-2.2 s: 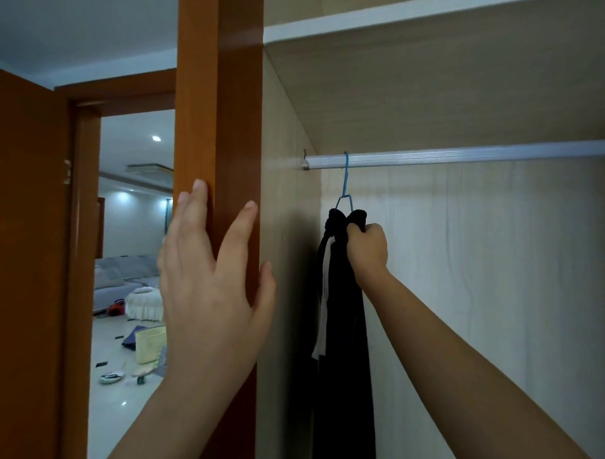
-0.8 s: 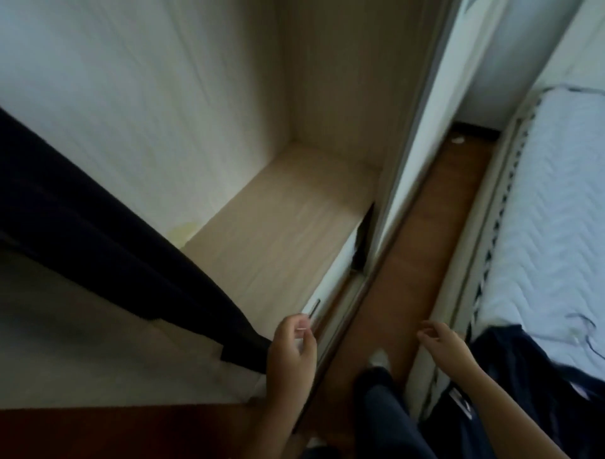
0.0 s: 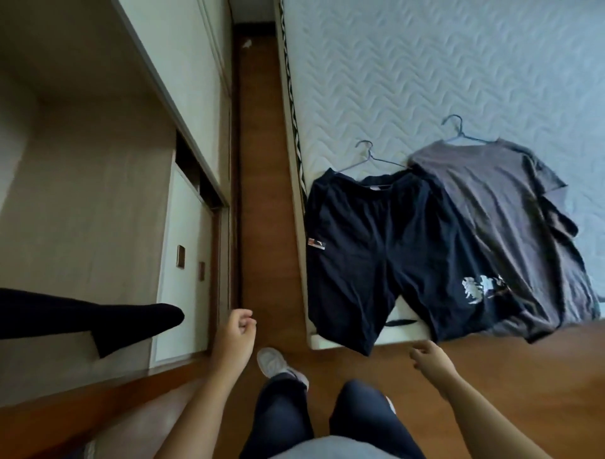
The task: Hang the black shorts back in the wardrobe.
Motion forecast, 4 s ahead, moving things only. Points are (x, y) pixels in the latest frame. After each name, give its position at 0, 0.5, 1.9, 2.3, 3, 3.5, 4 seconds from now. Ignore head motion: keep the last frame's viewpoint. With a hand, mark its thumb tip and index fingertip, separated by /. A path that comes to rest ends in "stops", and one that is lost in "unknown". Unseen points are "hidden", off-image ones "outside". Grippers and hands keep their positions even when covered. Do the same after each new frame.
black printed shorts on a purple hanger: (392, 251) (392, 251) (376, 242) (384, 246) (442, 309) (425, 333) (338, 430)
left hand: (252, 319)/(252, 313) (374, 388)/(368, 380) (324, 181)/(314, 181) (332, 184)/(322, 189) (393, 298)/(378, 304) unknown
right hand: (411, 353)/(410, 351) (554, 382)/(548, 374) (420, 177)/(428, 177) (435, 180)/(441, 184) (504, 247)/(504, 247) (463, 258)/(469, 256) (352, 324)/(354, 323)

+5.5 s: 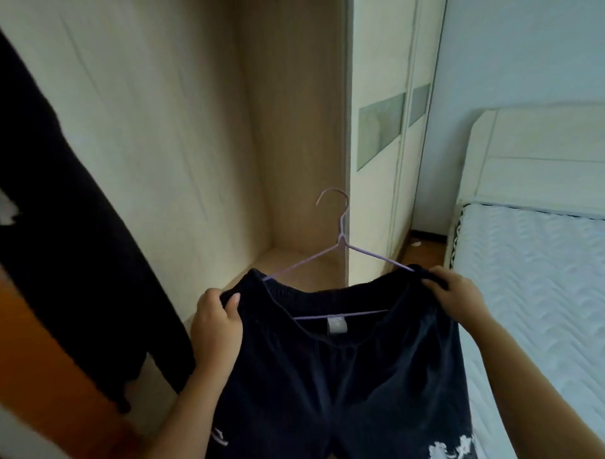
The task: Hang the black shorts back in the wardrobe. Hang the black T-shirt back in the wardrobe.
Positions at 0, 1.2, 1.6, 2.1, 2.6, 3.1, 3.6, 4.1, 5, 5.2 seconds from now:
black trousers on a blue hanger: (61, 237) (61, 237) outside outside (34, 175) (51, 199) (51, 199) (51, 199) hidden hidden
black printed shorts on a purple hanger: (340, 388) (197, 162) (132, 154) (123, 172) (137, 174) (174, 159) (199, 234) (199, 234) hidden hidden
left hand: (233, 289)/(224, 293) (69, 59)/outside (19, 50)/outside outside (65, 125)/(11, 75) (229, 266)/(226, 251) outside outside unknown
right hand: (424, 279)/(422, 274) (177, 23)/(180, 40) outside outside/(92, 16) (152, 112)/(154, 109) (278, 285)/(281, 272) outside outside unknown

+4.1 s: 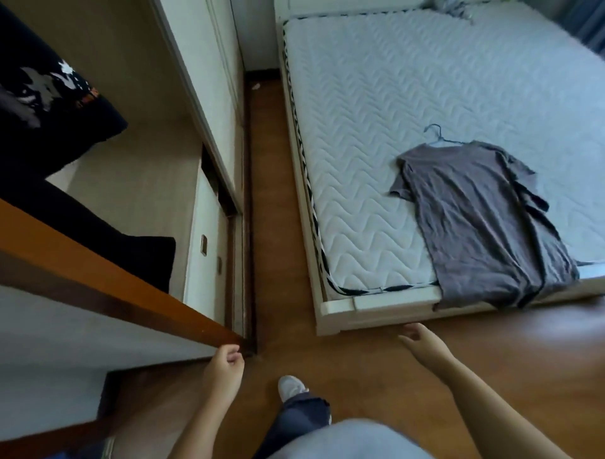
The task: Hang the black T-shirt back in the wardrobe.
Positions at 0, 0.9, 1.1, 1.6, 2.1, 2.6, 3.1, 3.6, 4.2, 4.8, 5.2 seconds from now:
left hand: (240, 353)/(240, 345) (546, 373)/(545, 368) outside outside outside outside outside outside outside outside outside
right hand: (398, 338)/(404, 329) outside outside outside outside outside outside outside outside outside outside

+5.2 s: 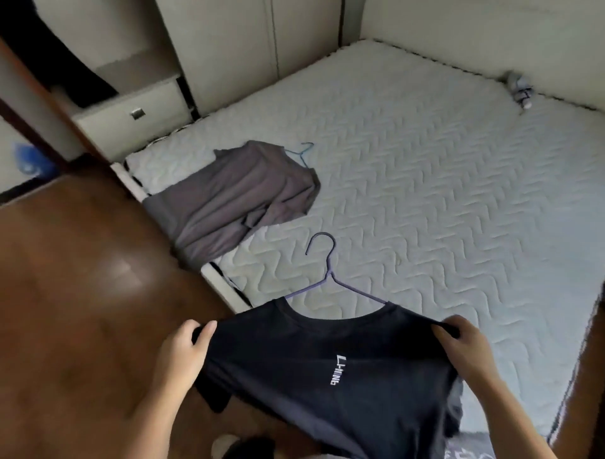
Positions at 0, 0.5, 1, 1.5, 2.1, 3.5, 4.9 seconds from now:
black T-shirt on a purple hanger: (340, 388) (110, 370) (7, 349) (17, 231) outside (57, 28) outside
left hand: (211, 320)/(202, 327) outside outside outside outside outside outside
right hand: (434, 327)/(435, 331) (149, 276)/(153, 277) (45, 235)/(50, 238) (33, 152)/(37, 154) outside (76, 19)/(69, 22) outside

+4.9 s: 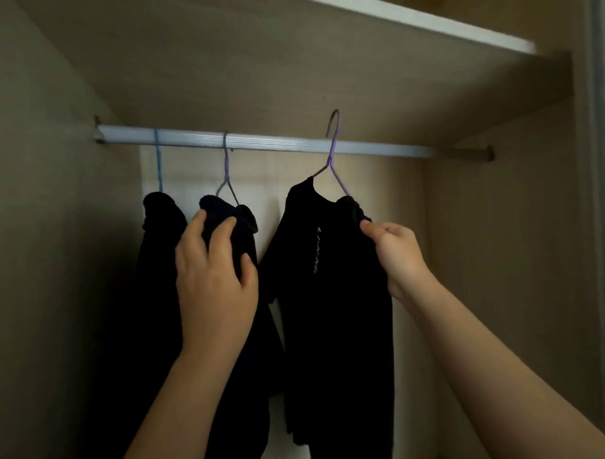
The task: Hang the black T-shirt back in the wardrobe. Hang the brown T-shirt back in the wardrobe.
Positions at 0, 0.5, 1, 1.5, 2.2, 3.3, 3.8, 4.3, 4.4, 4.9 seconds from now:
black printed shorts on a purple hanger: (248, 345) (237, 328) (271, 390) (266, 323) (330, 455) stops
black T-shirt on a purple hanger: (336, 322) (310, 321) (341, 407) (347, 383) (374, 404) stops
left hand: (243, 255)/(228, 217) (237, 271)/(231, 224) (293, 368)/(287, 318) (309, 437)/(301, 393) outside unknown
right hand: (358, 223)/(362, 237) (319, 215)/(319, 220) (371, 314)/(372, 313) outside unknown

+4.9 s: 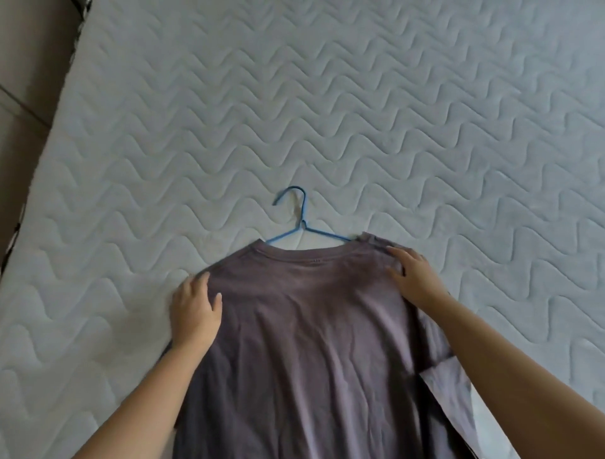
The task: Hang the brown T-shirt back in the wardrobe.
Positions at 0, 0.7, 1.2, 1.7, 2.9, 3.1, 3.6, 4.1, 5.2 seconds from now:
brown T-shirt on a blue hanger: (312, 364) (308, 386) (313, 443) hidden hidden hidden hidden hidden outside
left hand: (215, 299)/(203, 281) (174, 314)/(183, 318) (64, 412)/(75, 423) unknown
right hand: (388, 268)/(388, 247) (397, 295)/(400, 284) (486, 341)/(499, 359) unknown

